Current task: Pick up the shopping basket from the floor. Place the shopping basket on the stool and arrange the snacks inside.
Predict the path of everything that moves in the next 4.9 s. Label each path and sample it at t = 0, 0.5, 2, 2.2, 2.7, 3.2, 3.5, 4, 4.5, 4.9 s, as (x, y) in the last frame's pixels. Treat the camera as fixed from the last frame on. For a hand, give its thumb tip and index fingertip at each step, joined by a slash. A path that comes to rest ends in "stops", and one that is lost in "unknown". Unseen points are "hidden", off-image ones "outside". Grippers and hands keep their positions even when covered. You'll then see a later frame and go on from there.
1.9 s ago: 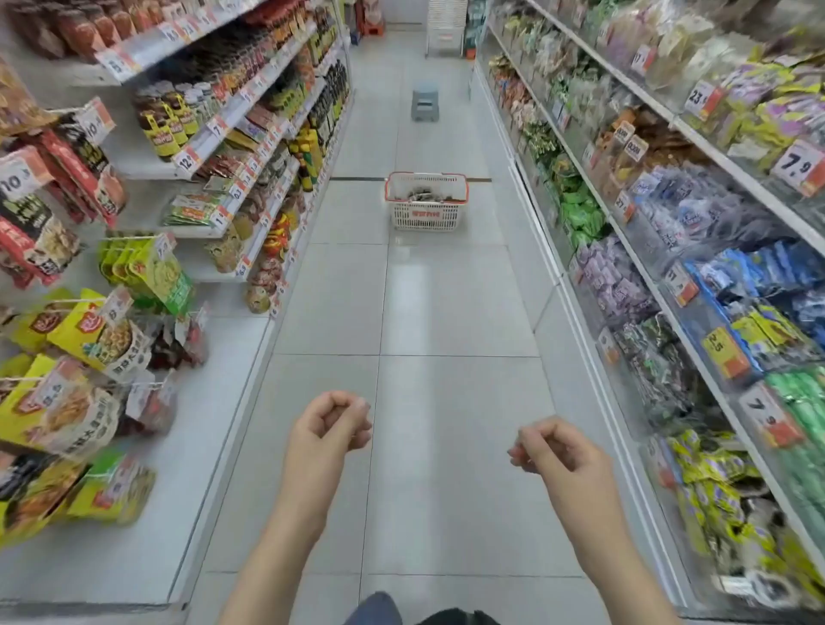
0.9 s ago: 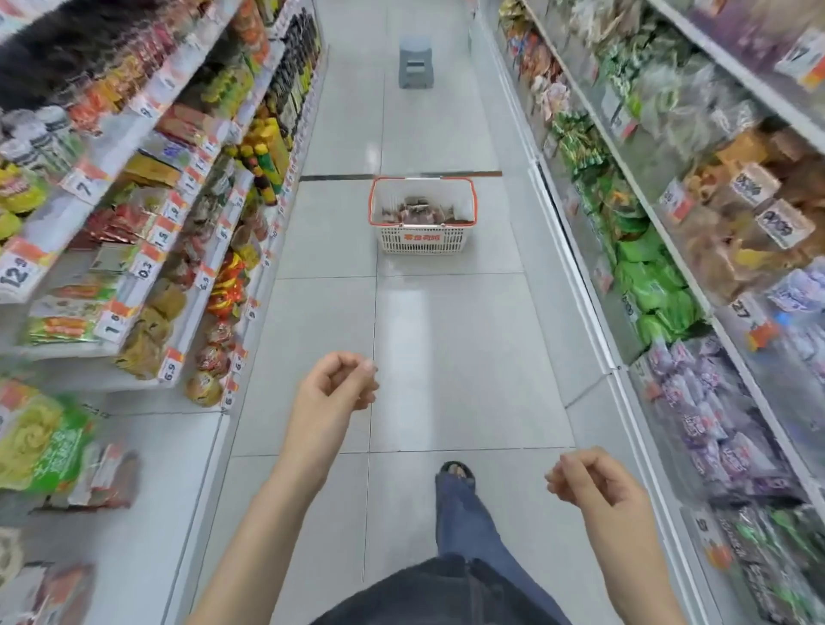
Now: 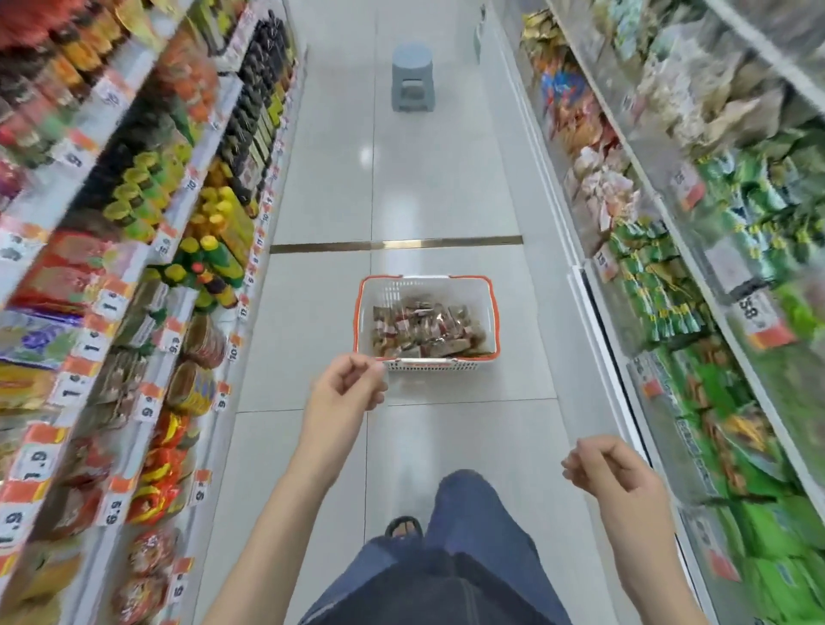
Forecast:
white shopping basket with orange handles: (427, 322) (427, 322) (419, 149) (398, 88) (407, 8) outside outside outside outside outside
left hand: (380, 368)/(382, 376) (361, 272)/(362, 273) (312, 123)/(306, 133) (310, 66)/(298, 71) outside outside outside outside outside outside
right hand: (576, 445)/(570, 462) (506, 269)/(509, 272) (503, 119)/(511, 128) (482, 59)/(492, 64) outside outside outside outside outside outside

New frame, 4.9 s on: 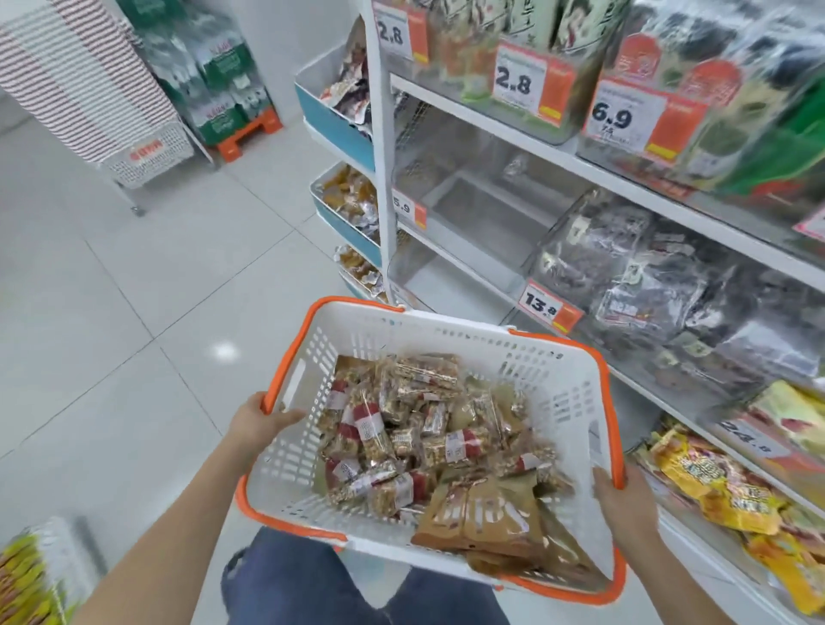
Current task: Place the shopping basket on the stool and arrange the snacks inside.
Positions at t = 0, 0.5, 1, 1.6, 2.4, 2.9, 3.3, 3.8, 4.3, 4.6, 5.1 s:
white shopping basket with orange handles: (436, 445) (447, 422) (431, 418) (438, 428) (436, 435) stops
clear-wrapped nut bar with red label: (370, 427) (370, 427) (370, 427) (370, 427) (370, 427) (370, 427) (370, 427) (370, 427) (415, 406) (418, 407) (406, 399)
clear-wrapped nut bar with red label: (454, 446) (454, 446) (454, 446) (454, 446) (454, 446) (454, 446) (454, 446) (454, 446) (476, 459) (465, 443) hidden
left hand: (305, 410)/(285, 406) (350, 341)/(341, 340) (348, 353)/(354, 349) (378, 378)/(376, 381) (377, 384)/(378, 375) (390, 379)/(393, 361) (393, 379)/(392, 360) (406, 423)/(420, 406) (427, 417)/(421, 404) (430, 426)/(426, 412) (410, 405)/(410, 394)
right hand: (597, 470)/(601, 474) (568, 512)/(570, 520) (504, 508)/(508, 511) (501, 497)/(502, 497) (494, 497)/(513, 491) (506, 477)/(531, 470) (505, 488)/(532, 479) (449, 461)/(462, 440) (430, 447)/(446, 423) (424, 430)/(432, 418) (450, 422)/(465, 437)

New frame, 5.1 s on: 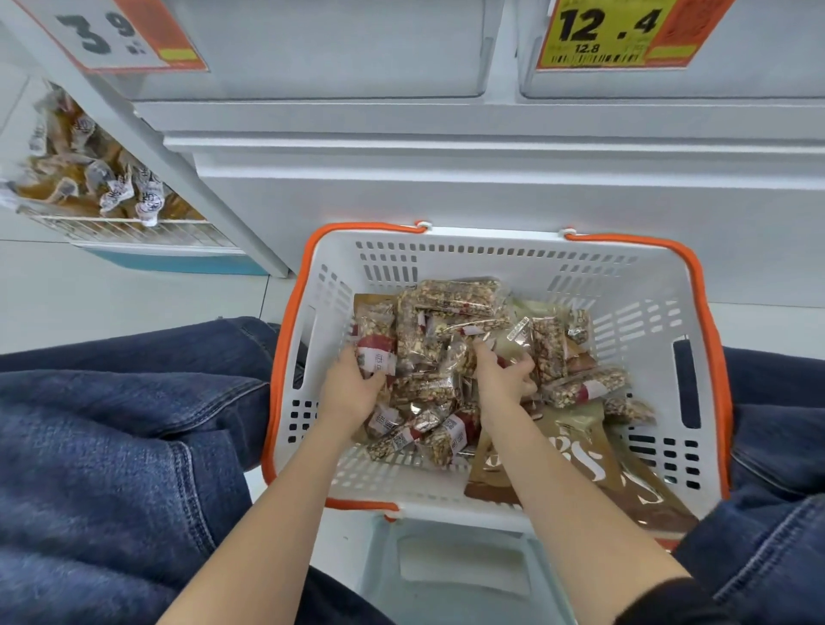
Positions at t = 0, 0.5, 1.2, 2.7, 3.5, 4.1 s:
left hand: (381, 369)/(366, 350) (439, 325)/(419, 270) (378, 340)/(385, 299) (378, 334)/(363, 300) (391, 363)/(397, 330) (389, 363)/(396, 325)
right hand: (475, 342)/(514, 349) (387, 382)/(402, 329) (423, 401)/(450, 373) (450, 326)/(464, 289) (413, 373)/(405, 357) (460, 393)/(464, 393)

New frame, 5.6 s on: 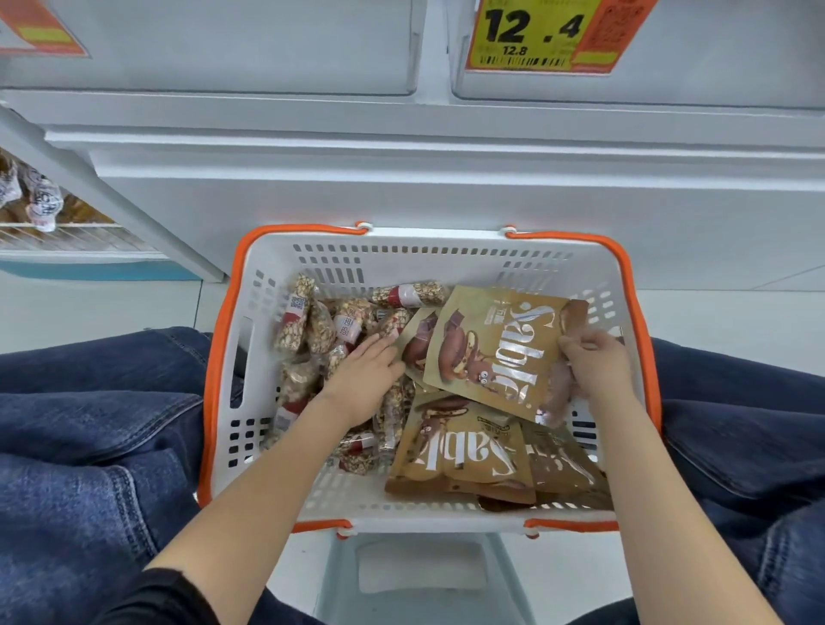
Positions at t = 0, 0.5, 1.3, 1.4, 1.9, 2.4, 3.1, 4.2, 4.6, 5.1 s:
brown Sable snack pouch: (500, 350) (412, 310) (389, 317) (391, 317) (435, 373) (418, 354) (449, 361) (479, 373) (480, 365) (480, 365)
clear-wrapped nut bar with red label: (533, 385) (533, 385) (533, 385) (531, 385) (517, 385) (504, 385) (494, 401) (570, 337) (330, 388) (310, 342)
clear-wrapped nut bar with red label: (494, 345) (494, 345) (460, 357) (476, 346) (352, 323) hidden hidden hidden hidden hidden
left hand: (384, 379)/(406, 353) (354, 315)/(353, 326) (336, 314)/(334, 311) (339, 316)/(338, 307) (425, 381)/(422, 382) (384, 367)/(381, 375) (417, 379)/(417, 373) (461, 437)/(462, 423) (421, 343)/(434, 337) (329, 378)/(285, 342)
right hand: (559, 335)/(566, 335) (522, 323)/(516, 319) (450, 370)/(470, 350) (463, 345)/(482, 338) (358, 266)/(378, 273) (517, 410)/(527, 340) (534, 413)/(504, 379) (572, 370)/(564, 325) (384, 419)/(361, 343) (510, 407)/(512, 407)

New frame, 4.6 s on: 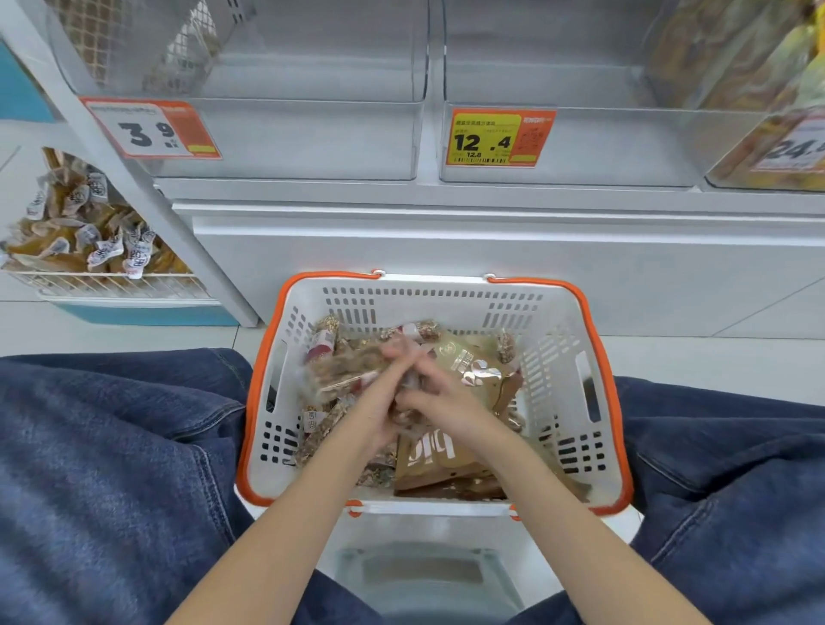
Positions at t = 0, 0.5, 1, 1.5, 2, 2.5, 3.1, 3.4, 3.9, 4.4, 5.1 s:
brown Sable snack pouch: (436, 457) (436, 457) (436, 457) (456, 460) (473, 430) (462, 418) (450, 400) (446, 400) (449, 406) (431, 447) hidden
brown Sable snack pouch: (548, 474) (548, 474) (548, 474) (548, 474) (548, 474) (548, 474) (507, 473) (506, 473) (494, 448) (483, 434) (426, 396)
brown Sable snack pouch: (474, 367) (474, 367) (457, 370) (451, 385) (469, 373) (467, 361) hidden hidden hidden hidden hidden
clear-wrapped nut bar with red label: (355, 370) (334, 358) (334, 365) stops
left hand: (421, 338)/(432, 344) (347, 391)/(314, 359) (414, 393)/(415, 396) (407, 399)/(431, 350) (444, 405)/(458, 403) (428, 388)/(433, 394) (416, 373)/(414, 372) (413, 373)/(412, 365) (419, 382)/(443, 383) (453, 399)/(450, 401) (377, 386)/(385, 379)
right hand: (393, 397)/(378, 339) (499, 417)/(501, 417) (490, 386)/(493, 374) (515, 503)/(481, 441) (487, 419)/(479, 421) (510, 374)/(501, 365) (522, 493)/(522, 453) (526, 492)/(516, 469) (513, 437)/(499, 438) (472, 387)/(466, 386) (479, 399)/(508, 393)

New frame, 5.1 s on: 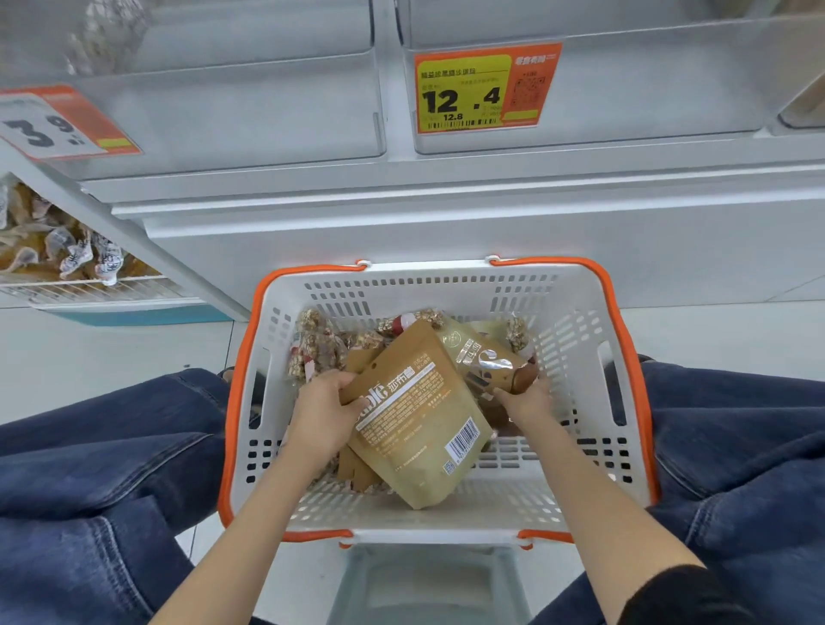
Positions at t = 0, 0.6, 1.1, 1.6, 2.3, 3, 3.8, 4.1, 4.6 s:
brown Sable snack pouch: (415, 415) (411, 427) (462, 479) (493, 476) (486, 485) (545, 445) (558, 421) (560, 451) (578, 501)
brown Sable snack pouch: (487, 367) (494, 371) (508, 399) (462, 386) (470, 402) (564, 338) (580, 322) (562, 347) (565, 386)
brown Sable snack pouch: hidden hidden (458, 361) (458, 361) (458, 361) (448, 390) (461, 371) (443, 363) (458, 303)
left hand: (365, 397)/(373, 389) (360, 397)/(380, 354) (441, 408)/(467, 398) (473, 452)/(508, 437) (468, 480)/(465, 446) (434, 438)/(434, 418) (449, 418)/(436, 401) (425, 341)/(428, 320) (411, 269)/(409, 263)
right hand: (487, 394)/(521, 384) (518, 367)/(515, 365) (493, 424)/(483, 410) (525, 425)/(505, 442) (550, 444)/(527, 443) (622, 394)/(619, 401) (632, 401)/(634, 422) (632, 415)/(616, 408) (650, 462)/(626, 436)

